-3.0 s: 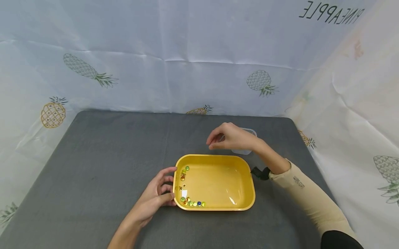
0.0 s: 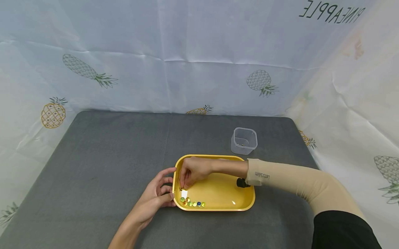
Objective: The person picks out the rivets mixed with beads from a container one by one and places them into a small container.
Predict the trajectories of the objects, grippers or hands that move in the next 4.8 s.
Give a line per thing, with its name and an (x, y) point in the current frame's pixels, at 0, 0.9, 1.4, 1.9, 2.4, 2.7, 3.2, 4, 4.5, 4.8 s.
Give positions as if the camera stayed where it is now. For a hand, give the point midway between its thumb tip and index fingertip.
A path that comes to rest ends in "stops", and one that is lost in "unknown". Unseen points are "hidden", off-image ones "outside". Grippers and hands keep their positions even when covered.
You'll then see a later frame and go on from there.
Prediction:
small brass rivet: hidden (184, 183) (188, 174) (196, 165) (203, 158) (209, 155) (216, 150) (230, 142) (234, 140) (237, 138)
right hand: (183, 190) (184, 184) (187, 176) (196, 167) (205, 161) (210, 157) (218, 152) (234, 143) (237, 142) (240, 140)

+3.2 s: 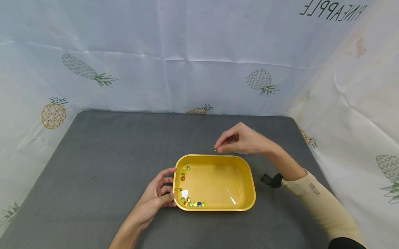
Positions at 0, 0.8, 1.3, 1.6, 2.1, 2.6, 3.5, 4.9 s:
small brass rivet: (216, 149) (231, 141) (234, 139) (237, 138) (239, 137) (242, 136) (243, 137) hidden
right hand: (218, 152) (234, 143) (238, 141) (240, 140) (243, 138) (245, 137) stops

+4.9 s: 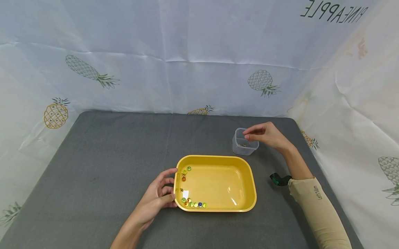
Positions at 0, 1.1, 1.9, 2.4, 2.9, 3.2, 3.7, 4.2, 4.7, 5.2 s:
right hand: (246, 137) (243, 135) (234, 134) (225, 136) (212, 139) (207, 142) (197, 149) (189, 159) (183, 170) (180, 181)

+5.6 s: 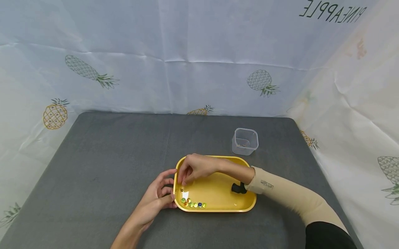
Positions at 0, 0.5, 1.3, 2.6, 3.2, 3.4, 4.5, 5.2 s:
small brass rivet: (182, 190) (182, 190) hidden (183, 187) (186, 179) (188, 177) (200, 157) (212, 148)
right hand: (180, 187) (180, 191) (180, 195) (183, 188) (186, 181) (187, 178) (200, 159) (215, 150)

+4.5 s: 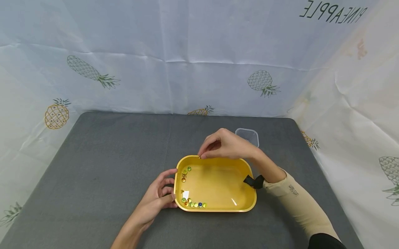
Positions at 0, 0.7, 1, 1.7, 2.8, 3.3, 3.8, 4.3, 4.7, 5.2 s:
small brass rivet: (200, 157) (213, 148) (218, 144) (232, 136) (245, 130) (246, 132) (246, 133) (245, 134) hidden hidden
right hand: (201, 159) (216, 150) (221, 146) (236, 137) (249, 132) (249, 133) stops

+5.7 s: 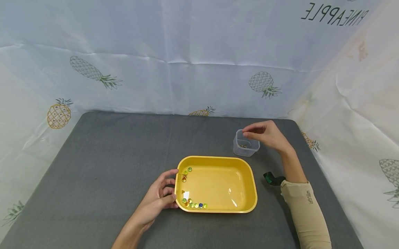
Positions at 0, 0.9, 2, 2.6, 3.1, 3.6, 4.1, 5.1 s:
right hand: (246, 135) (226, 140) (199, 153) (188, 163) (180, 176) (182, 186) (182, 192) (182, 198)

